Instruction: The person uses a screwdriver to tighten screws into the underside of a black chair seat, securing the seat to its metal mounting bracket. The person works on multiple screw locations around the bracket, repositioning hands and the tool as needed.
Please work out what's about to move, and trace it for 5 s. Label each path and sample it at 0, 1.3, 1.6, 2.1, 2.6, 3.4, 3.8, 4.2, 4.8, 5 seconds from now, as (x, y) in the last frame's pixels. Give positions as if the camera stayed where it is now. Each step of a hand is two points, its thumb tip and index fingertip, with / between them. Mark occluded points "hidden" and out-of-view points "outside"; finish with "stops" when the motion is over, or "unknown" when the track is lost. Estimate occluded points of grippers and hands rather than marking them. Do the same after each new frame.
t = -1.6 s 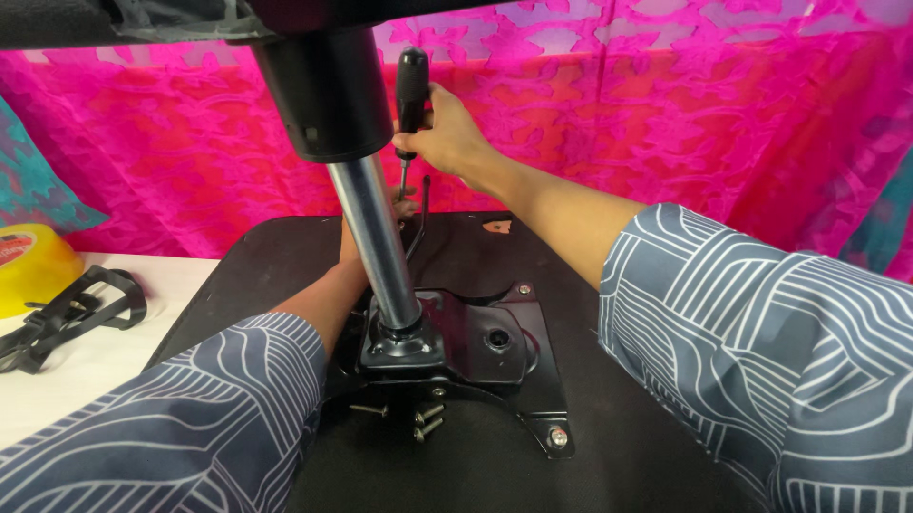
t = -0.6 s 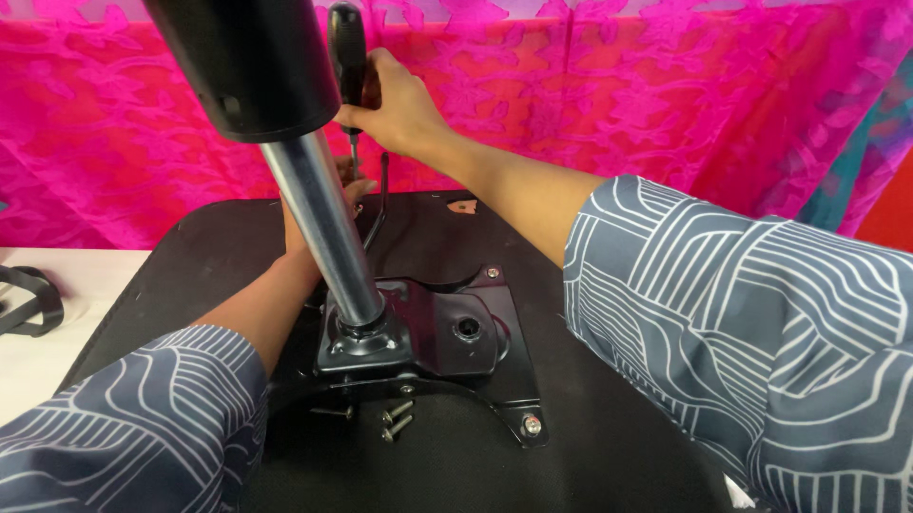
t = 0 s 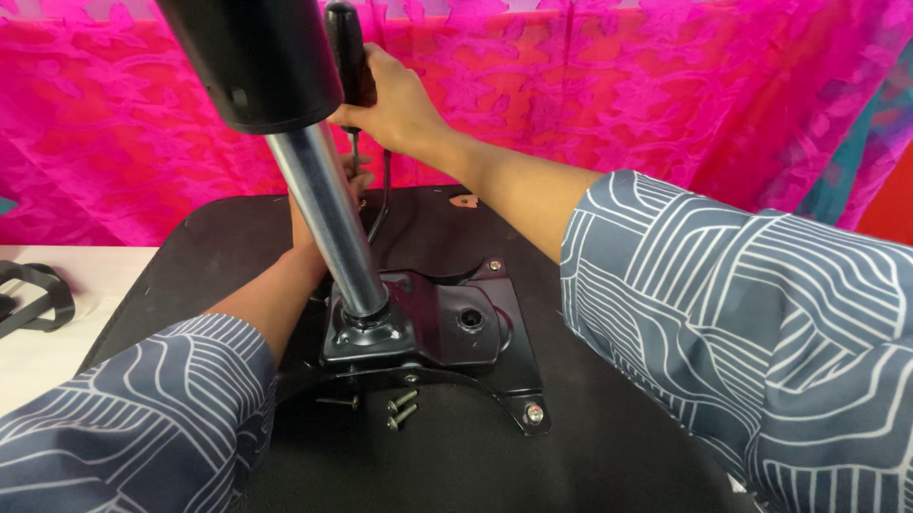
black-handled screwdriver: (349, 94) (356, 87) (358, 74) (355, 80) hidden hidden (427, 92) (543, 87) (572, 101) (560, 101)
metal screw: (405, 398) (405, 398) (405, 398) (405, 398) (405, 398) (405, 398) (405, 398) (400, 418) (446, 279) (455, 250)
left hand: (363, 178)/(353, 161) (355, 176)/(360, 163) (353, 179)/(359, 165) (352, 183)/(359, 171) (338, 171)/(352, 167) (336, 208)/(343, 179) (363, 422)/(355, 391) (420, 458)/(420, 413) (464, 176)/(448, 172) (459, 178)/(433, 179)
right hand: (332, 112)/(346, 67) (342, 118)/(343, 89) (344, 120)/(348, 87) (332, 119)/(333, 51) (322, 137)/(304, 49) (324, 110)/(331, 73) (418, 98)/(435, 66) (538, 81)/(564, 53) (560, 102)/(585, 73) (549, 100)/(574, 74)

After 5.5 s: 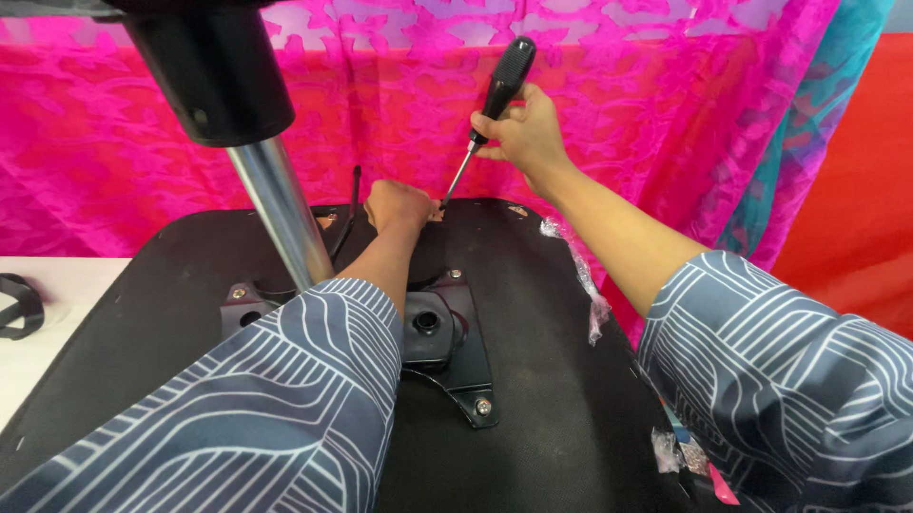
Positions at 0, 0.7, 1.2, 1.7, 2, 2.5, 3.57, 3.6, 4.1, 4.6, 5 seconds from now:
black-handled screwdriver: (488, 117) (460, 111) (449, 109) (454, 113) (458, 111) (425, 115) (432, 114) (432, 114) (418, 116) (425, 116) (411, 118)
left hand: (429, 199)/(416, 202) (419, 190)/(417, 200) (410, 198)/(411, 200) (425, 205)/(419, 207) (423, 197)/(421, 205) (443, 198)/(432, 193) (426, 189)/(433, 190) (427, 190)/(432, 190) (433, 182)/(429, 181) (436, 184)/(427, 172) (429, 183)/(426, 180)
right hand: (475, 118)/(494, 94) (446, 115)/(467, 87) (435, 112)/(457, 87) (436, 119)/(461, 92) (436, 115)/(466, 87) (402, 140)/(437, 123) (416, 132)/(422, 109) (417, 130)/(421, 109) (400, 129)/(425, 90) (409, 127)/(424, 86) (417, 121)/(417, 80)

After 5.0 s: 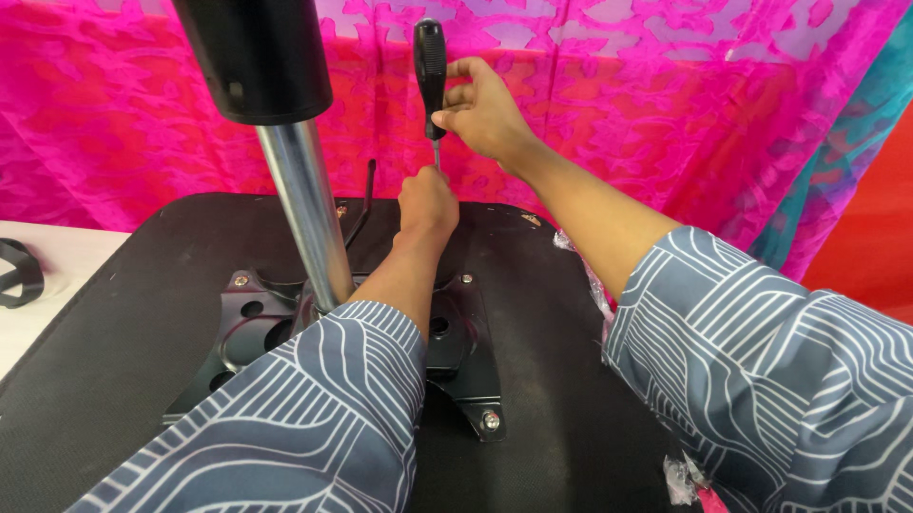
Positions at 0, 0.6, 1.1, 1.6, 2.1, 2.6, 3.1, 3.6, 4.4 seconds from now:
black-handled screwdriver: (434, 114) (460, 116) (458, 118) (456, 120) (448, 118) (450, 117) (455, 121) (442, 118) (458, 122)
right hand: (440, 118)/(444, 75) (443, 124)/(460, 85) (437, 133)/(460, 117) (432, 138)/(452, 121) (438, 130)/(449, 85) (431, 132)/(463, 121) (436, 130)/(459, 113) (446, 120)/(450, 96) (428, 132)/(442, 98)

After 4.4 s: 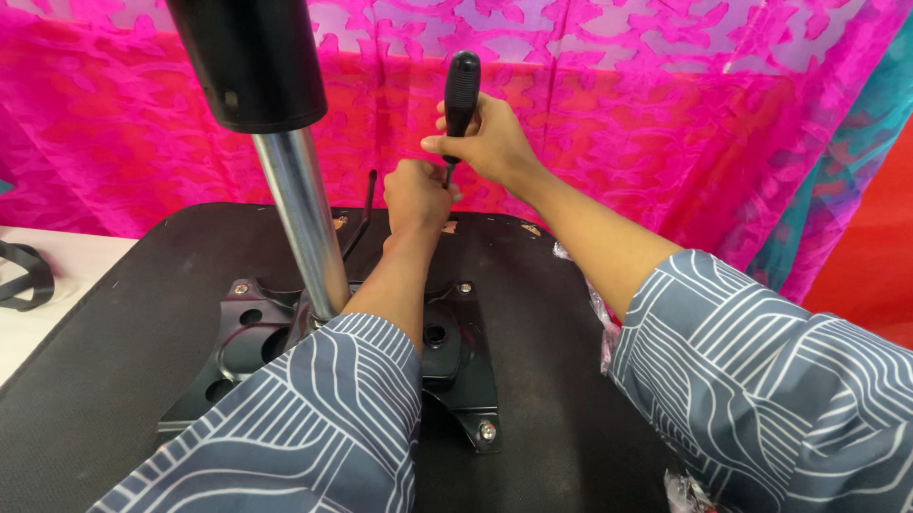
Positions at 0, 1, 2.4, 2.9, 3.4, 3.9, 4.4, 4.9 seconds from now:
black-handled screwdriver: (455, 134) (452, 129) (441, 130) (438, 133) (450, 132) (438, 124) (481, 149) (511, 159)
metal screw: hidden hidden hidden hidden hidden hidden (349, 446) (355, 415)
left hand: (448, 186)/(442, 180) (453, 187)/(447, 166) (449, 187)/(441, 178) (444, 191)/(447, 183) (448, 193)/(446, 183) (500, 306)/(511, 281) (352, 411)/(348, 403) (327, 417)/(338, 418)
right hand: (426, 144)/(440, 111) (449, 140)/(454, 101) (431, 145)/(435, 107) (428, 147)/(421, 95) (428, 149)/(460, 124) (436, 139)/(427, 114) (460, 156)/(471, 152) (490, 164)/(508, 148)

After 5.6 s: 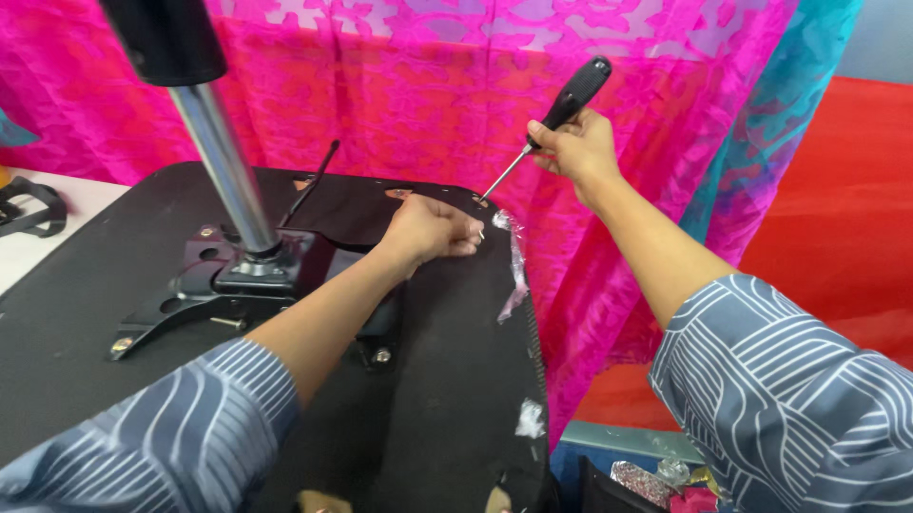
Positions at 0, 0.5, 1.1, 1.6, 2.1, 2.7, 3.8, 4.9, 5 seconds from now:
black-handled screwdriver: (549, 124) (541, 126) (526, 122) (523, 111) (514, 120) (519, 128) (505, 118) stops
metal screw: (479, 235) (485, 204) (486, 215) (492, 209) (488, 214) (488, 215) hidden hidden hidden
left hand: (479, 223)/(479, 227) (485, 191)/(476, 200) (489, 201)/(473, 208) (494, 212)/(483, 204) (486, 209)/(485, 202) (485, 209)/(483, 201) (507, 197)/(490, 193) (494, 194)/(492, 188) (495, 193)/(492, 185)
right hand: (533, 125)/(548, 123) (528, 131)/(542, 112) (513, 126)/(527, 106) (509, 116)/(525, 90) (492, 127)/(519, 104) (507, 136)/(516, 105) (495, 131)/(514, 102) (502, 132)/(504, 104) (505, 138)/(502, 111)

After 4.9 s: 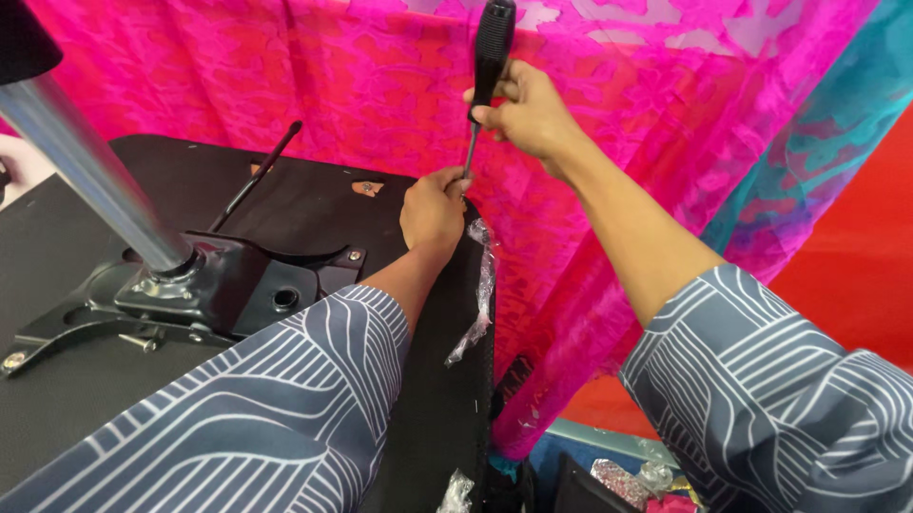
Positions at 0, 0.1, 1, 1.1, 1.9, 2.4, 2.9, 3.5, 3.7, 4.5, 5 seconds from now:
right hand: (475, 111)/(482, 77) (478, 118)/(479, 85) (451, 127)/(475, 106) (455, 115)/(471, 93) (470, 118)/(468, 75) (451, 125)/(472, 99) (461, 115)/(480, 80) (458, 114)/(475, 81) (450, 117)/(478, 81) (457, 123)/(471, 100) (466, 113)/(479, 103)

